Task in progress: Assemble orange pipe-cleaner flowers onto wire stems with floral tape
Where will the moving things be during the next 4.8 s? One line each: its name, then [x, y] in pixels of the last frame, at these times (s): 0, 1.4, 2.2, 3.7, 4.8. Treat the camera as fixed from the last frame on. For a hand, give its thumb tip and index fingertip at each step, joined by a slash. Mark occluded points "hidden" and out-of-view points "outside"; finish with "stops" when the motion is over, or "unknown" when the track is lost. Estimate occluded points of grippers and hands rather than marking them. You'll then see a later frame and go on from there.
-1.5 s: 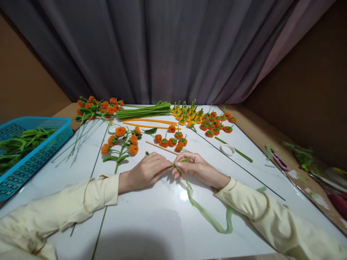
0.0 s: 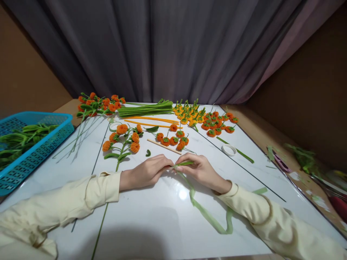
green pipe-cleaner leaf: [185, 164] [183, 163] [176, 167] [184, 168] hidden
left hand: [169, 168]/[174, 170] [176, 164]/[172, 167] [177, 164]/[173, 169] [177, 168]/[173, 171] [176, 168]/[170, 171]
right hand: [177, 168]/[177, 166] [177, 168]/[176, 168] [182, 172]/[175, 176] [175, 172]/[178, 174] [183, 177]/[174, 177]

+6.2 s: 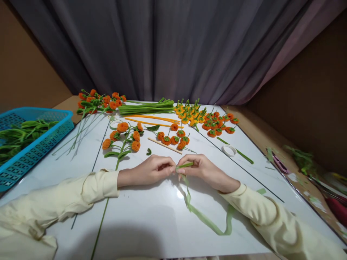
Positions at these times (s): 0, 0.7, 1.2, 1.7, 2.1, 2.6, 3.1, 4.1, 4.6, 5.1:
light green floral tape strip: [216, 229] [216, 229] [216, 229] [217, 227] [218, 228] [218, 227] [218, 226] [215, 218] [219, 227] [220, 228]
green pipe-cleaner leaf: [185, 165] [184, 167] [184, 165] [186, 169] [187, 167] [184, 166] [182, 173] [185, 168] [187, 165] [186, 168]
left hand: [174, 169]/[173, 175] [173, 175]/[170, 175] [172, 172]/[170, 177] [175, 174]/[175, 177] [173, 173]/[176, 172] [172, 170]/[174, 172] [176, 173]/[174, 175] [173, 177]/[164, 176] [175, 172]/[177, 173] [177, 173]/[175, 179]
right hand: [178, 171]/[178, 171] [179, 174]/[179, 179] [176, 172]/[179, 176] [177, 174]/[180, 178] [177, 168]/[181, 173] [176, 169]/[178, 174] [184, 173]/[176, 176] [183, 186]/[175, 180] [180, 169]/[180, 174] [180, 172]/[179, 176]

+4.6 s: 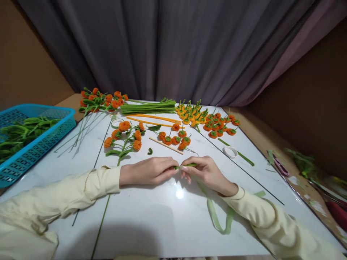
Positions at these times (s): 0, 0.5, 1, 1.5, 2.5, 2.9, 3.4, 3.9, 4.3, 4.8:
light green floral tape strip: [220, 228] [220, 229] [220, 227] [219, 230] [218, 236] [219, 233] [219, 235] [219, 230] [218, 233] [220, 228]
green pipe-cleaner leaf: [188, 165] [188, 169] [187, 169] [187, 169] [186, 169] hidden hidden hidden [181, 167] hidden
left hand: [176, 172]/[178, 174] [178, 173]/[176, 179] [176, 170]/[173, 177] [171, 174]/[174, 175] [175, 171]/[176, 172] [178, 168]/[174, 175] [176, 173]/[172, 174] [179, 168]/[172, 179] [174, 169]/[173, 169] [179, 164]/[174, 172]
right hand: [181, 169]/[181, 174] [182, 172]/[180, 176] [190, 178]/[178, 173] [181, 173]/[180, 178] [181, 171]/[178, 174] [185, 172]/[178, 172] [180, 171]/[178, 174] [188, 173]/[177, 170] [178, 168]/[177, 172] [186, 167]/[179, 169]

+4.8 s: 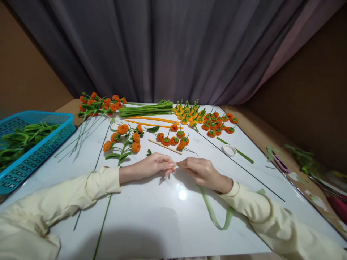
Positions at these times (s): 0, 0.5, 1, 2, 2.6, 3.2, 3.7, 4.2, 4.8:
left hand: [177, 164]/[173, 172] [174, 170]/[173, 173] [178, 164]/[173, 175] [177, 168]/[174, 178] [173, 169]/[168, 177] [173, 171]/[169, 174] [177, 171]/[170, 178] [171, 172]/[171, 173] [175, 177]/[170, 179]
right hand: [184, 167]/[178, 170] [177, 170]/[175, 172] [185, 170]/[177, 172] [184, 171]/[177, 173] [184, 171]/[176, 173] [183, 169]/[175, 170] [185, 174]/[176, 174] [185, 172]/[178, 174] [181, 179]/[182, 184]

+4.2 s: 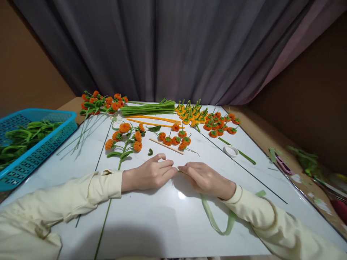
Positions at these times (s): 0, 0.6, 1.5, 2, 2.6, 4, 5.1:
light green floral tape strip: [220, 231] [220, 233] [220, 227] [219, 231] [219, 230] [216, 227] [213, 224]
left hand: [173, 171]/[173, 173] [177, 177]/[172, 179] [171, 171]/[167, 180] [174, 176]/[168, 180] [169, 175]/[165, 181] [176, 177]/[168, 179] [175, 171]/[172, 175]
right hand: [187, 172]/[180, 174] [183, 179]/[184, 184] [183, 180]/[181, 182] [182, 183]/[180, 184] [182, 187]/[180, 191] [182, 180]/[184, 184] [183, 171]/[181, 171]

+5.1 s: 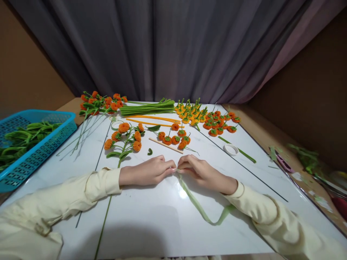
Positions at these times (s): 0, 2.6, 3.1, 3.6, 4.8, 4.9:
light green floral tape strip: [213, 223] [188, 195] [213, 216] [209, 216] stops
pink-handled scissors: [283, 164] [283, 164] [283, 164] [283, 164] [313, 186] [317, 189]

